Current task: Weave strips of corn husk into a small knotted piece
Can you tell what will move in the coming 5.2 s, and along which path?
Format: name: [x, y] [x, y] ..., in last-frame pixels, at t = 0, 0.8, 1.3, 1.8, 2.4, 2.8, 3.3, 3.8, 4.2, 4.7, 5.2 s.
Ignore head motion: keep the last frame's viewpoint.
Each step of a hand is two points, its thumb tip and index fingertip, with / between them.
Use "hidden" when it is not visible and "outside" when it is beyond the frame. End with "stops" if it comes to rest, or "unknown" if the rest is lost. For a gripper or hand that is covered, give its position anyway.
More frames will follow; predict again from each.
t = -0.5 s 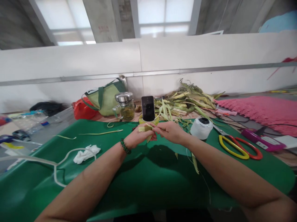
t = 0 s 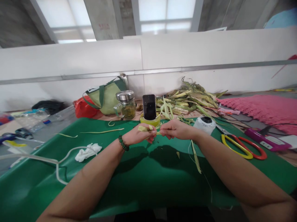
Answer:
pale green woven corn husk piece: [150, 129] [154, 126] [156, 131] [153, 128] [152, 130] [154, 133] [153, 136] [152, 126] [154, 124] stops
left hand: [161, 133]/[155, 137] [157, 130]/[157, 132] [162, 133]/[161, 136] [158, 129]/[157, 132] [160, 131]/[156, 135] [164, 139]/[159, 142] [163, 142]/[159, 146] [156, 127]/[154, 131] [159, 126]/[154, 131] [157, 128]/[152, 132] [156, 126]/[155, 128]
right hand: [159, 132]/[168, 138] [156, 135]/[164, 137] [157, 127]/[163, 134] [159, 124]/[167, 132] [160, 126]/[170, 133] [157, 139]/[163, 143] [159, 141]/[166, 145] [157, 125]/[162, 137] [155, 134]/[158, 136] [159, 134]/[165, 138] [158, 132]/[164, 134]

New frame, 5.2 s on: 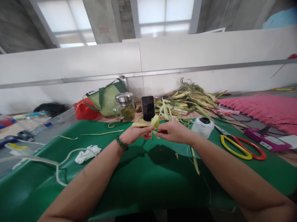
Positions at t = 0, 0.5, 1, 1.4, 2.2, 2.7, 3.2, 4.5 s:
pale green woven corn husk piece: [153, 126] [154, 134] [153, 126] [155, 128] [151, 132] [153, 130] [151, 124] [154, 120]
left hand: [154, 127]/[154, 130] [157, 136]/[155, 142] [157, 129]/[159, 130] [159, 129]/[158, 134] [158, 136]/[156, 139] [157, 131]/[156, 135] [157, 128]/[152, 131] [142, 112]/[150, 115]
right hand: [157, 133]/[163, 135] [150, 135]/[151, 136] [156, 125]/[157, 126] [161, 118]/[157, 119] [159, 134]/[169, 138] [154, 131]/[155, 132] [151, 136]/[159, 144] [158, 119]/[163, 119]

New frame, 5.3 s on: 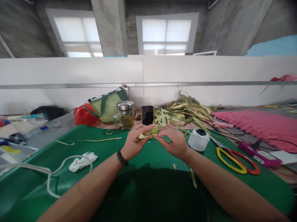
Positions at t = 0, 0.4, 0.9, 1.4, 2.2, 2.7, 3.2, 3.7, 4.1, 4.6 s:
pale green woven corn husk piece: [152, 133] [153, 133] [155, 146] [150, 135] [151, 137] [151, 136] [150, 133] [150, 135] [150, 135] [152, 133]
left hand: [153, 135]/[156, 126] [152, 135]/[153, 138] [155, 140]/[153, 150] [154, 135]/[157, 141] [156, 132]/[158, 139] [156, 132]/[158, 134] [156, 132]/[158, 131] [156, 130]/[157, 131] [152, 131]/[157, 130] [141, 122]/[158, 130]
right hand: [156, 137]/[157, 139] [159, 128]/[161, 127] [153, 139]/[154, 140] [154, 138]/[151, 140] [155, 136]/[152, 137] [156, 137]/[151, 138] [152, 140]/[151, 141] [155, 137]/[153, 138] [152, 139]/[153, 138] [151, 139]/[154, 137]

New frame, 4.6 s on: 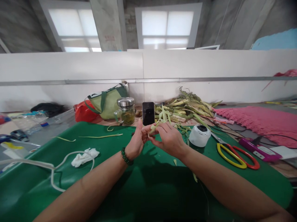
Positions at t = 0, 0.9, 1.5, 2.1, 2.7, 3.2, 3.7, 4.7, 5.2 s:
left hand: [142, 118]/[159, 126] [158, 137]/[162, 125] [157, 127]/[159, 127] [155, 125]/[156, 127] [159, 131]/[160, 130] [155, 128]/[157, 129] [154, 127]/[155, 126] [157, 129]/[159, 130] [158, 132]/[159, 129]
right hand: [152, 135]/[155, 133] [157, 129]/[157, 131] [162, 123]/[163, 123] [158, 127]/[161, 131] [156, 132]/[152, 132] [157, 132]/[153, 132] [158, 135]/[158, 133] [155, 135]/[154, 132] [159, 129]/[159, 130]

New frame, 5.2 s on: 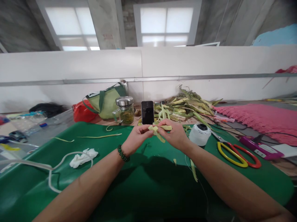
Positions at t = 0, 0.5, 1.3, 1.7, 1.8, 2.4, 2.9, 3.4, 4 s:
left hand: [157, 131]/[158, 129] [154, 128]/[153, 127] [157, 134]/[157, 135] [159, 137]/[158, 137] [159, 137]/[159, 136] [155, 131]/[158, 129] [154, 128]/[156, 124] [155, 128]/[157, 126] [158, 131]/[159, 130]
right hand: [158, 128]/[158, 129] [168, 123]/[163, 121] [157, 129]/[156, 130] [154, 132]/[154, 134] [154, 133]/[153, 134] [158, 128]/[156, 125] [158, 125]/[159, 126] [158, 126]/[159, 123] [157, 128]/[159, 130]

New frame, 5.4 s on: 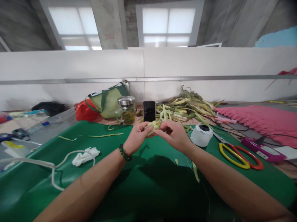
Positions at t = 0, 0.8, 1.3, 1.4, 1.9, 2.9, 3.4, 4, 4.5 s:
left hand: [157, 126]/[158, 127] [156, 128]/[156, 124] [156, 128]/[153, 125] [157, 130]/[154, 127] [157, 133]/[153, 129] [158, 130]/[156, 124] [157, 125]/[159, 131] [160, 136]/[159, 135] [163, 137]/[161, 137]
right hand: [156, 130]/[162, 132] [159, 135]/[164, 138] [158, 131]/[155, 133] [158, 131]/[155, 133] [159, 129]/[155, 132] [165, 122]/[166, 124] [157, 129]/[157, 129] [161, 128]/[161, 132] [157, 131]/[159, 133]

